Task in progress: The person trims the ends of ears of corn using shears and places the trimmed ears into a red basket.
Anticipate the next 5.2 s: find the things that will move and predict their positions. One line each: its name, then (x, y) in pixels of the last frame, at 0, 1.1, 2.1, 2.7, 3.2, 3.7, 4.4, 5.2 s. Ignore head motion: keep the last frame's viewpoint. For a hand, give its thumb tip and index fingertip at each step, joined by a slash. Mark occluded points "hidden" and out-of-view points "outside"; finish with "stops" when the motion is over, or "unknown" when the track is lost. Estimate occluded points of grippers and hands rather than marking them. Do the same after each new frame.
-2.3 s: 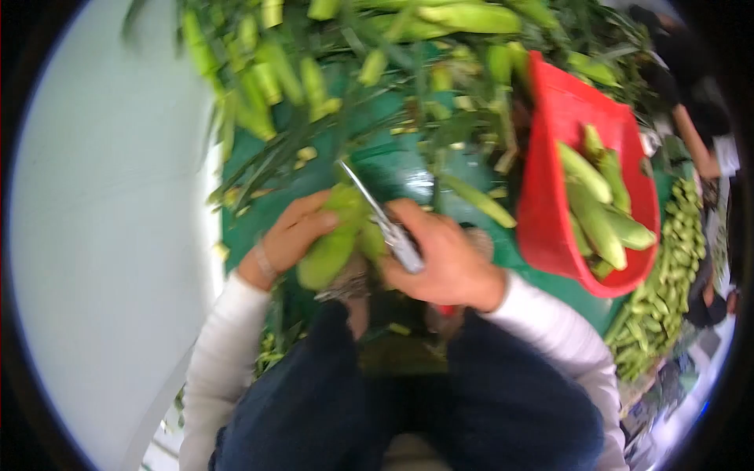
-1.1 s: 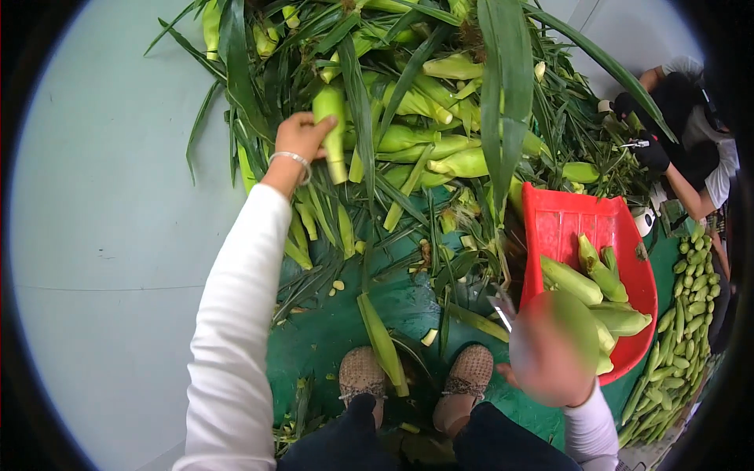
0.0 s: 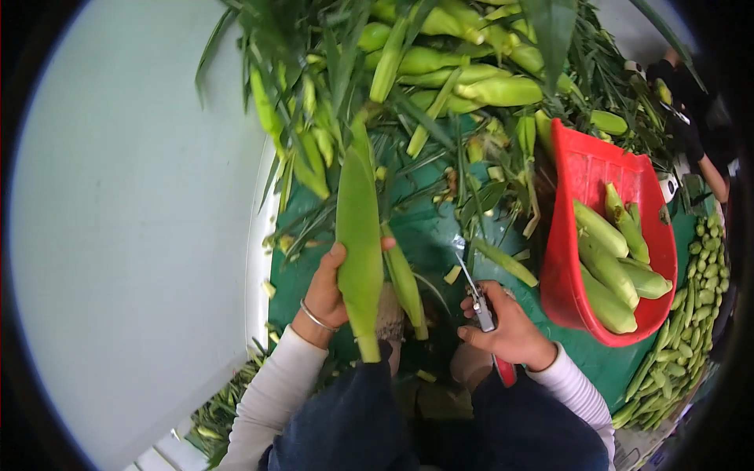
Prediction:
red-handled shears: (483, 311) (443, 289) (481, 285) (449, 297) (450, 301) (447, 296) (467, 305) (654, 280)
ear of corn: (359, 230) (364, 246) (364, 259) (407, 269) (416, 262) (408, 264) (439, 260) (644, 261)
left hand: (343, 249)/(370, 231) (358, 262)/(368, 227) (327, 219)/(355, 216) (413, 289)/(409, 263) (416, 289)/(406, 263) (350, 212)/(378, 209) (447, 317)/(444, 319) (313, 195)/(313, 178)
right hand: (462, 334)/(473, 296) (421, 299)/(419, 276) (468, 288)/(465, 264) (443, 315)/(449, 293) (443, 319)/(439, 290) (419, 322)/(440, 271) (431, 339)/(448, 279) (653, 291)/(659, 282)

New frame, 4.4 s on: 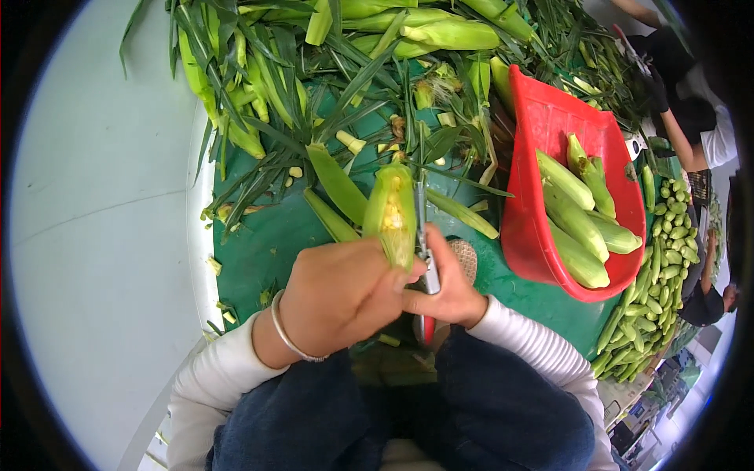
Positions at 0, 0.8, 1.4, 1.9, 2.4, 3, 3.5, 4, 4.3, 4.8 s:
red-handled shears: (426, 261) (626, 238) (625, 217) (564, 210) (427, 274) (393, 237) (427, 221) (399, 253) (405, 242) (399, 261)
ear of corn: (391, 212) (613, 217) (607, 199) (599, 217) stops
ear of corn: hidden hidden (191, 44) (205, 58) (256, 135) (264, 170) (282, 199) (303, 198) (350, 210) (333, 232)
left hand: (405, 277)/(401, 280) (252, 154)/(251, 136) (200, 64)/(178, 61) (215, 69)/(198, 72) (222, 124)/(262, 110) (254, 177)/(261, 154) (230, 181)/(272, 156) (304, 225)/(297, 191) (330, 248)/(321, 197) (327, 213)/(339, 199)
right hand: (390, 303)/(402, 234) (624, 248)/(631, 240) (621, 230)/(635, 213) (543, 236)/(564, 178) (420, 301)/(410, 247) (376, 259)/(372, 220) (415, 222)/(408, 200) (394, 273)/(395, 228) (396, 257)/(404, 223) (386, 280)/(387, 240)

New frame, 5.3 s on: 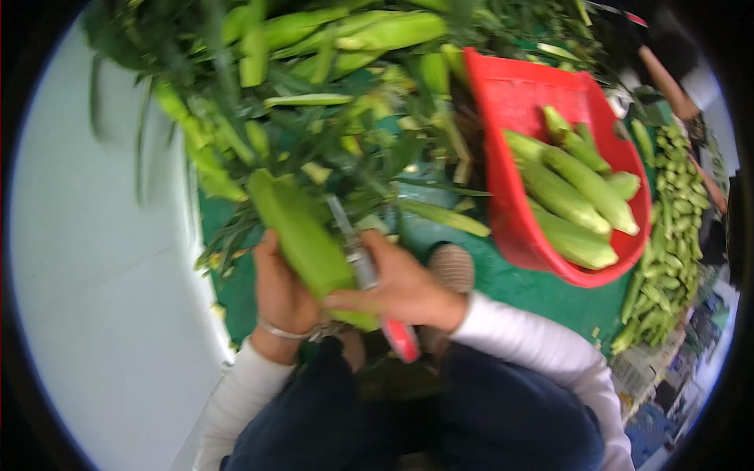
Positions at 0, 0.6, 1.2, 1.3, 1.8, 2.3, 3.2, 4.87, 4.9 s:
red-handled shears: (362, 265) (616, 136) (480, 237) (448, 262) (400, 297) (393, 259) (366, 278) (397, 255) (403, 255)
ear of corn: (309, 247) (590, 138) (598, 138) stops
ear of corn: (212, 168) (212, 168) (212, 168) (202, 174) (243, 243) (277, 255) (261, 255) (344, 247) (351, 250)
bunch of corn husks and leaves: (324, 212) (324, 221) (229, 342) stops
left hand: (270, 231)/(309, 217) (339, 207)/(344, 174) (201, 168)/(203, 177) (196, 149)/(186, 162) (224, 253)/(238, 241) (255, 286)/(248, 242) (220, 243)/(233, 218) (307, 234)/(327, 243) (306, 235)/(325, 256)
right hand: (332, 303)/(349, 248) (615, 160)/(623, 128) (486, 264)/(467, 214) (454, 282)/(430, 240) (398, 320)/(386, 284) (379, 282)/(372, 247) (365, 287)/(364, 249) (364, 290)/(383, 227) (371, 287)/(392, 225)

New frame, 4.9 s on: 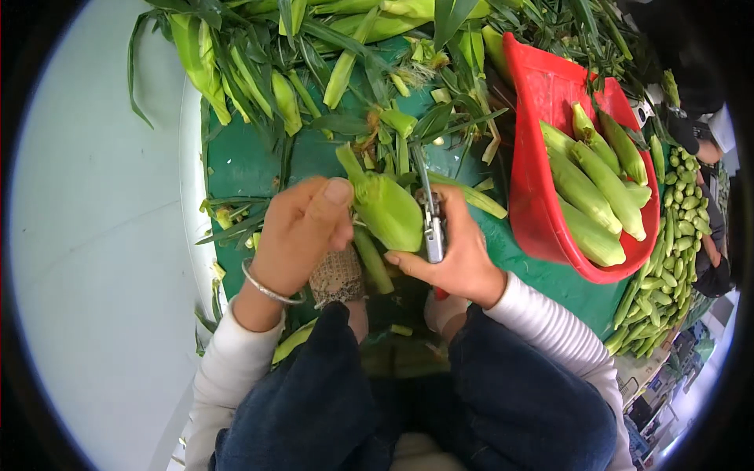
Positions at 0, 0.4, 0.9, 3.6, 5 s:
red-handled shears: (432, 226) (431, 249) (542, 167) hidden (380, 314)
ear of corn: (389, 212) (407, 219) (482, 138) hidden hidden
ear of corn: hidden hidden hidden (301, 226) (145, 274)
left hand: (339, 191)/(353, 217) (406, 273)/(403, 283) (201, 177)/(222, 134) (290, 250)/(269, 214) (159, 288)/(160, 257)
right hand: (395, 256)/(424, 193) (398, 284)/(387, 219) (501, 218)/(525, 136) unknown

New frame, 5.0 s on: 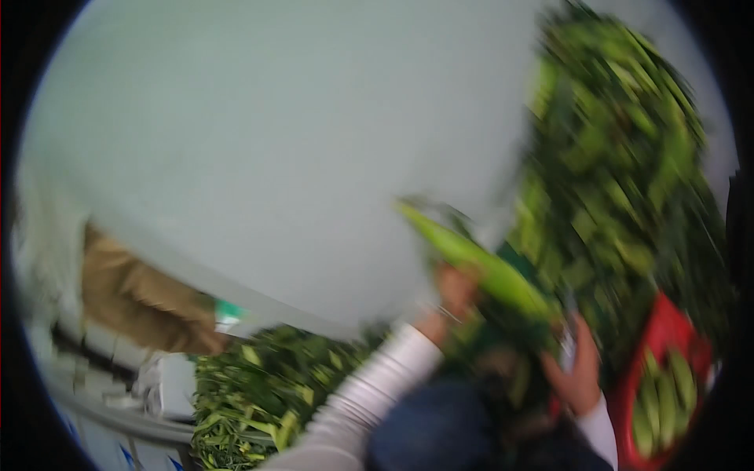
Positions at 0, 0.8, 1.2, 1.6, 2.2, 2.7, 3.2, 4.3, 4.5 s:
red-handled shears: (568, 347) (536, 370) (566, 345) (532, 346) (546, 351) (554, 349) (563, 335) (557, 349) (559, 351)
ear of corn: (481, 264) (487, 292) (476, 296) (480, 300) (506, 306) (479, 313) (489, 327) (534, 336) (539, 341)
left hand: (486, 275)/(491, 267) (492, 293)/(499, 283) (466, 268)/(483, 267) (475, 270)/(495, 274) (501, 331)/(503, 301) (498, 326)/(496, 303) (506, 317)/(511, 314) (549, 308)/(526, 333) (558, 325)/(541, 350)
right hand: (545, 358)/(568, 313) (530, 356)/(534, 350) (546, 347)/(565, 332) (519, 359)/(543, 328) (538, 359)/(554, 329) (543, 356)/(555, 339) (552, 334)/(564, 323) (527, 361)/(562, 323) (530, 363)/(562, 325)

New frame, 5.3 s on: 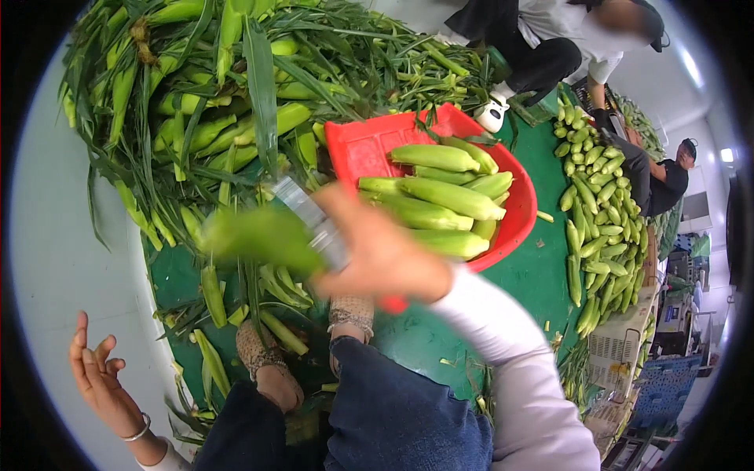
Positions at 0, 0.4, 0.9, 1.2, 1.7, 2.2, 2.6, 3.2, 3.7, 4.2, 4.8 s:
red-handled shears: (324, 235) (490, 180) (504, 191) (516, 193) (305, 239) (288, 231) (251, 274) (269, 345) (277, 328) (276, 336) (252, 376)
ear of corn: (265, 239) (467, 182) (479, 191) (488, 196) stops
ear of corn: (231, 29) (231, 29) (231, 29) (231, 29) (277, 35) (170, 175) (124, 307) (154, 357) (166, 341) (185, 354) (199, 378)
left hand: (82, 351)/(81, 326) (162, 354)/(158, 343) (176, 362)/(171, 349) (152, 213)/(150, 198) (269, 77)/(251, 75) (133, 254)/(127, 199) (130, 361)/(104, 328) (145, 378)/(126, 356) (164, 384)/(145, 350) (169, 388)/(158, 355) (182, 348)/(180, 334)
right hand: (320, 273)/(316, 207) (488, 203)/(496, 176) (506, 215)/(513, 183) (505, 208)/(509, 175) (291, 263)/(290, 221) (275, 254)/(274, 218) (243, 304)/(237, 281) (249, 344)/(247, 324) (267, 343)/(264, 300) (264, 346)/(261, 324) (237, 405)/(222, 359)

